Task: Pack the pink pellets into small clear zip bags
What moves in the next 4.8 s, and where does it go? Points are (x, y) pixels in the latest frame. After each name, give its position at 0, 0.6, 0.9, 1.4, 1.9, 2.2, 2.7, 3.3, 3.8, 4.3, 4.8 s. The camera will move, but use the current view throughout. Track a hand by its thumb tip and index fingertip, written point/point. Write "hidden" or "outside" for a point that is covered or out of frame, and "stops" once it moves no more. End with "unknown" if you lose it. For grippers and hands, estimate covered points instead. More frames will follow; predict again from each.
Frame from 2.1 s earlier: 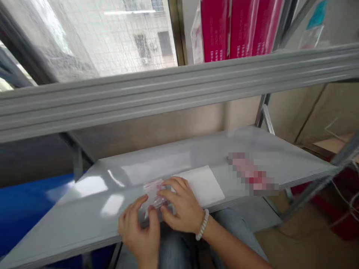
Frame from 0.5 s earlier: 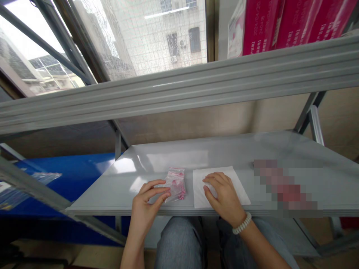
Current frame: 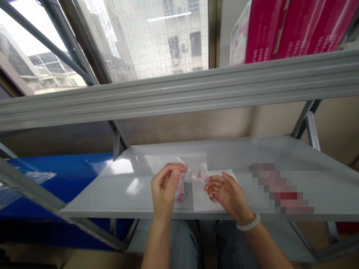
small clear zip bag with red seal: (195, 173) (209, 183) (207, 189) (210, 199) (212, 198) (211, 189) (211, 197) (208, 191) (217, 178) (217, 180) (215, 177)
left hand: (180, 169)/(185, 172) (191, 179)/(194, 173) (215, 186)/(210, 196) (215, 188)/(212, 203) (215, 190)/(214, 205) (205, 194)/(203, 204) (220, 209)/(219, 184) (216, 195)/(214, 177) (218, 185)/(219, 173) (219, 190)/(217, 175) (218, 184)/(220, 173)
right hand: (221, 172)/(208, 184) (216, 180)/(218, 185) (209, 188)/(214, 193) (209, 195)/(212, 200) (212, 194)/(217, 204) (219, 193)/(223, 201) (222, 194)/(226, 202) (219, 186)/(223, 196) (230, 187)/(226, 172) (223, 189)/(225, 174) (220, 178)/(219, 178)

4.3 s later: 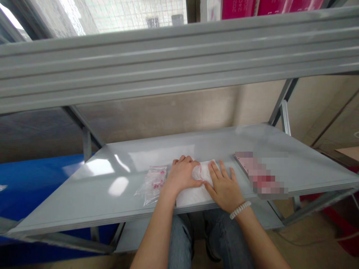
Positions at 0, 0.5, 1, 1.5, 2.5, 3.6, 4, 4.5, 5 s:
small clear zip bag with red seal: (200, 173) (197, 170) (194, 177) (191, 168) (197, 168) (197, 168) (193, 167) (190, 170) (185, 179)
left hand: (202, 182)/(200, 167) (201, 177)/(203, 165) (201, 174)/(202, 169) (202, 173)/(199, 163) (201, 178)/(198, 166) (197, 177)/(198, 166) (194, 175)/(195, 163) (195, 174)/(194, 161) (190, 180)/(189, 166)
right hand: (206, 181)/(208, 165) (202, 171)/(201, 170) (204, 166)/(192, 175) (213, 173)/(204, 159) (212, 181)/(209, 166) (212, 181)/(210, 166) (212, 182)/(210, 166) (219, 138)/(220, 136) (219, 142)/(219, 139)

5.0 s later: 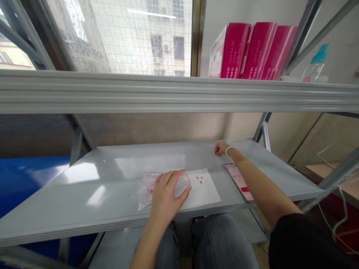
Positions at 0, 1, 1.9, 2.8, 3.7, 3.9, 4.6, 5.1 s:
small clear zip bag with red seal: (181, 185) (185, 192) (189, 205) (191, 214) (193, 205) (194, 204) (210, 201) (220, 184)
left hand: (186, 185)/(186, 172) (192, 191)/(188, 179) (187, 193)/(188, 198) (188, 198)/(187, 205) (184, 195)/(183, 204) (181, 194)/(180, 200) (200, 201)/(205, 201) (196, 214)/(200, 202)
right hand: (212, 153)/(212, 151) (202, 172)/(198, 171) (192, 196)/(192, 199) (191, 198)/(192, 203) (199, 192)/(200, 197) (199, 189)/(201, 195) (220, 187)/(219, 194) (225, 171)/(223, 169)

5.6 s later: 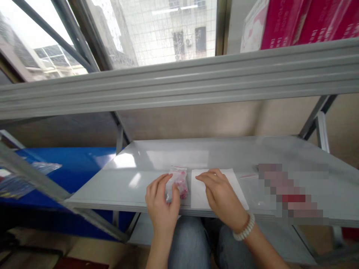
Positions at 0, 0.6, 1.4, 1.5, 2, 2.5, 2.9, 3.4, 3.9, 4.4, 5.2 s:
small clear zip bag with red seal: (178, 182) (175, 179) (201, 183) (202, 183) (212, 190) (213, 205) (216, 197) (219, 203) (217, 208) (211, 217) (214, 203)
left hand: (172, 184)/(172, 176) (164, 179)/(166, 176) (190, 173)/(193, 177) (189, 173)/(193, 176) (190, 181)/(189, 174) (219, 196)/(214, 215) (216, 205)/(213, 219) (218, 210)/(210, 203) (229, 226)/(225, 194) (217, 202)/(226, 199) (219, 201)/(221, 187)
right hand: (208, 185)/(194, 179) (197, 193)/(183, 180) (214, 186)/(216, 188) (213, 188)/(216, 189) (216, 193)/(217, 198) (210, 209)/(217, 214) (215, 203)/(223, 215) (226, 206)/(234, 218) (227, 204)/(237, 218) (228, 210)/(221, 211) (242, 190)/(231, 185)

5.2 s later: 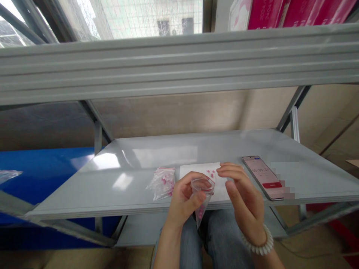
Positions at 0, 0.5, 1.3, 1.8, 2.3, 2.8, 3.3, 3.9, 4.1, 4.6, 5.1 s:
small clear zip bag with red seal: (201, 198) (199, 171) (206, 173) (208, 172) (203, 169) (218, 206) (217, 204) (221, 207) (221, 206) (231, 205) (248, 179)
left hand: (207, 195)/(208, 181) (205, 176)/(204, 164) (205, 181)/(201, 169) (206, 180)/(201, 170) (205, 174)/(200, 161) (209, 191)/(209, 179) (208, 193)/(212, 199) (212, 195)/(215, 202) (211, 193)/(213, 200) (213, 189)/(214, 191) (230, 165)/(233, 166)
right hand: (228, 182)/(218, 178) (219, 176)/(212, 170) (214, 179)/(212, 179) (213, 180)/(212, 179) (217, 172)/(215, 164) (211, 189)/(211, 191) (213, 196)/(214, 197) (220, 197)/(220, 201) (219, 195)/(219, 199) (226, 186)/(226, 191) (247, 162)/(245, 166)

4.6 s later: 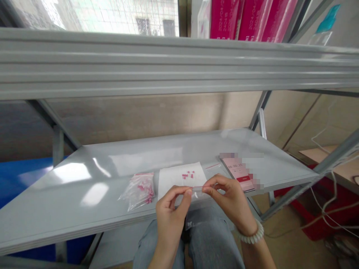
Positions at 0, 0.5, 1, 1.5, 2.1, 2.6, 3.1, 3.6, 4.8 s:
small clear zip bag with red seal: (199, 205) (219, 177) (219, 176) (213, 179) stops
small clear zip bag with red seal: hidden hidden hidden (146, 187) (137, 186) (160, 184) (174, 198) (177, 213) (188, 203)
left hand: (190, 191)/(191, 193) (208, 165)/(210, 166) (198, 165)/(202, 166) (148, 182)/(151, 177) (126, 192)/(126, 188) (151, 189)/(151, 183) (154, 193)/(151, 183) (177, 199)/(172, 220) (193, 226)/(184, 201)
right hand: (202, 186)/(203, 190) (222, 161)/(221, 164) (222, 162)/(215, 162) (192, 172)/(179, 172) (160, 200)/(138, 193) (170, 182)/(170, 183) (178, 194)/(182, 202) (171, 216)/(181, 214) (193, 207)/(199, 217)

